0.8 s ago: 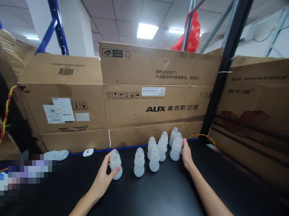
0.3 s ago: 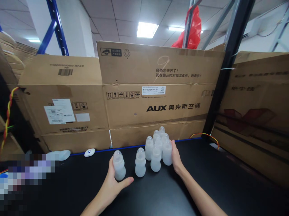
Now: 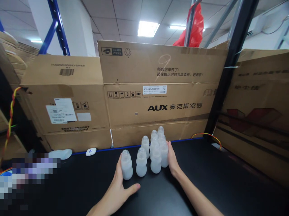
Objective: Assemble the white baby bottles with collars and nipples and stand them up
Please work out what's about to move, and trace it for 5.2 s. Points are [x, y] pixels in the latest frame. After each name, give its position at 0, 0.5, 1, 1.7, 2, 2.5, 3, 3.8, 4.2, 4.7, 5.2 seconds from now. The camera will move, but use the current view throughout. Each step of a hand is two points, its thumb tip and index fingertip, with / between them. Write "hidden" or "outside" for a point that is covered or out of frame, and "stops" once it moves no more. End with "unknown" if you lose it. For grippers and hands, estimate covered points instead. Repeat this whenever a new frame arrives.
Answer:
white baby bottle: [127, 165] [130, 167] [127, 169] [128, 172] [125, 172] [119, 178] [117, 175] [119, 169] [115, 174] stops
white baby bottle: [141, 163] [142, 163] [139, 164] [133, 156] [131, 157] [121, 151] [121, 151] [121, 151] [121, 151] [113, 153] [114, 157]
white baby bottle: [156, 160] [154, 169] [147, 173] [144, 181] [143, 182] [133, 178] [135, 176] stops
white baby bottle: [145, 148] [139, 146] [135, 141] [135, 141] [135, 141] [135, 141] [135, 141] [135, 141] [131, 138] [130, 144] [128, 147]
white baby bottle: [163, 153] [155, 152] [145, 152] [141, 155] [143, 157] [140, 173] [144, 171] stops
white baby bottle: [154, 147] [147, 149] [144, 144] [146, 146] [147, 144] [150, 148] [150, 148] [153, 147] [150, 148] [156, 152] [156, 159]
white baby bottle: [154, 137] [153, 138] [153, 141] [153, 141] [153, 141] [153, 141] [153, 141] [150, 141] [151, 142] [154, 149] [154, 149]
white baby bottle: [162, 142] [153, 145] [148, 146] [141, 148] [138, 149] [136, 151] stops
clear bottle cap: [126, 155] [129, 156] [127, 158] [131, 159] [127, 162] [121, 162] [113, 162] hidden hidden hidden hidden
left hand: [136, 182]/[122, 155] [138, 187]/[122, 159] [143, 197]/[120, 160] [140, 184]/[129, 158] [137, 178]/[127, 160] [126, 169]/[119, 158] [119, 162]/[118, 156] [118, 163]/[119, 157] [132, 141]/[127, 133] [125, 140]/[122, 140] [112, 154]/[111, 151]
right hand: [168, 142]/[160, 139] [162, 150]/[158, 142] [154, 157]/[149, 149] [150, 156]/[144, 149] [145, 159]/[147, 151] [142, 165]/[146, 152] [152, 150]/[161, 140] [153, 151]/[154, 146] [152, 155]/[154, 147] [162, 143]/[162, 139] [166, 143]/[165, 142]

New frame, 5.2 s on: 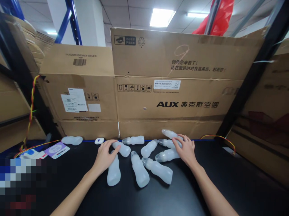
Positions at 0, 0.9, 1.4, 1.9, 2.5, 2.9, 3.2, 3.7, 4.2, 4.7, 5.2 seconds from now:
white baby bottle: [114, 171] [126, 161] [122, 174] [128, 176] [132, 172] [121, 159] [126, 162] [134, 171] [124, 179] [117, 161] [120, 160]
white baby bottle: [140, 170] [142, 167] [135, 151] stops
white baby bottle: [171, 134] [173, 141] stops
clear bottle cap: hidden [116, 152] [127, 158] [136, 172] [138, 170] [147, 157] [140, 174] stops
clear collar with nipple: hidden hidden hidden hidden hidden [127, 155] [133, 160] [141, 170] [147, 162] [132, 190] [141, 172]
left hand: [119, 145]/[118, 142] [122, 150]/[117, 149] [130, 167]/[128, 154] [130, 181]/[141, 165] [140, 180]/[141, 167] [127, 161]/[128, 156] [131, 166]/[132, 157] [137, 175]/[141, 164] [140, 177]/[137, 175] [125, 156]/[123, 150] [125, 159]/[126, 147]
right hand: [173, 140]/[172, 140] [133, 197]/[136, 199] [138, 180]/[133, 173] [136, 177]/[137, 166] [140, 179]/[136, 170] [152, 162]/[147, 154] [141, 180]/[138, 159] [141, 168]/[144, 176] [150, 158]/[146, 160] [132, 196]/[130, 190] [148, 174]/[138, 169]

